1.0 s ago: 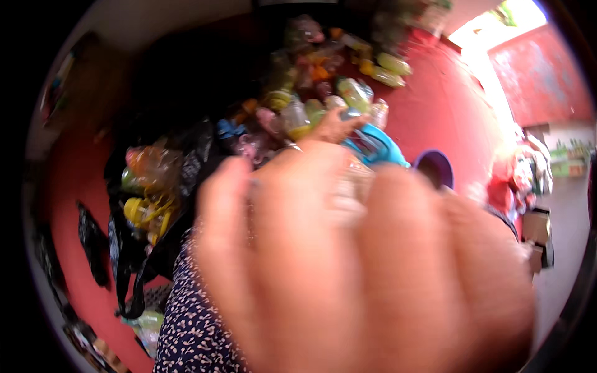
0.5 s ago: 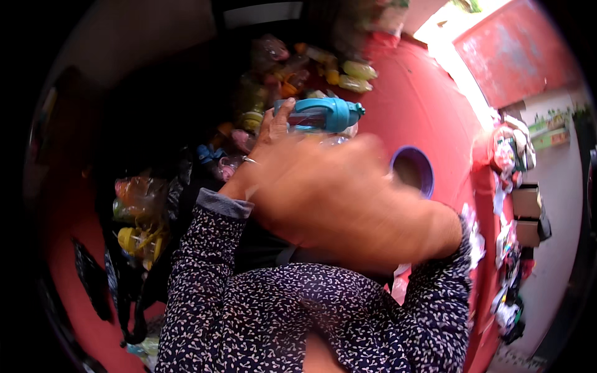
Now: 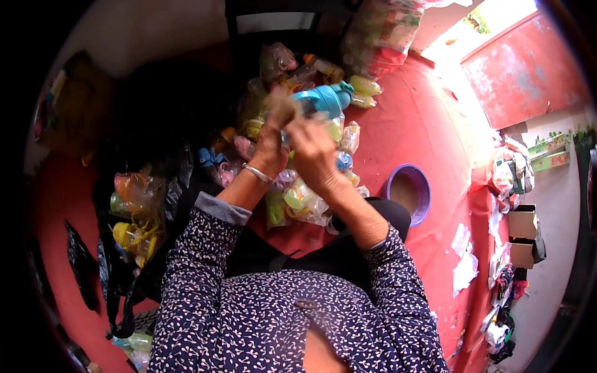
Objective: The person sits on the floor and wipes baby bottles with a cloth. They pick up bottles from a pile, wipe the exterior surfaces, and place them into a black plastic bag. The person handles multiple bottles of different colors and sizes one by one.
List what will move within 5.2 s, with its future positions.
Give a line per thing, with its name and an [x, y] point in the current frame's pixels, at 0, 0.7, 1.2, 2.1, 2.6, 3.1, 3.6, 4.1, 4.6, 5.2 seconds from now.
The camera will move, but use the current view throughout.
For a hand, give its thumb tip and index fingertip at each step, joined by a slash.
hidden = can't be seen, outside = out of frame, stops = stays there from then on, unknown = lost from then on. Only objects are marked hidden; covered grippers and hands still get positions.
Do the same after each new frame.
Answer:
blue baby bottle with handles: [315, 103] [307, 97] [312, 93] [318, 124] [312, 120] [300, 137] [301, 134] [285, 112] [297, 115] [271, 112]
beige wiping cloth: [283, 112] [302, 145] [321, 144] [370, 143] [312, 116] [332, 103] [353, 121] [279, 132] [295, 130] [294, 150]
left hand: [274, 106]/[288, 109] [282, 104]/[271, 104] [308, 116]/[275, 92] [296, 109]/[311, 101] [297, 115]/[302, 101] [302, 134]/[301, 108] [291, 121]/[292, 119] [265, 110]/[277, 113] [280, 115]/[294, 113] [250, 108]/[268, 108]
right hand: [300, 135]/[297, 121] [307, 121]/[310, 105] [333, 116]/[330, 102] [375, 120]/[373, 115] [323, 141]/[309, 127] [320, 133]/[306, 112] [372, 107]/[359, 89] [280, 164]/[268, 151] [318, 116]/[325, 98] [316, 150]/[307, 141]

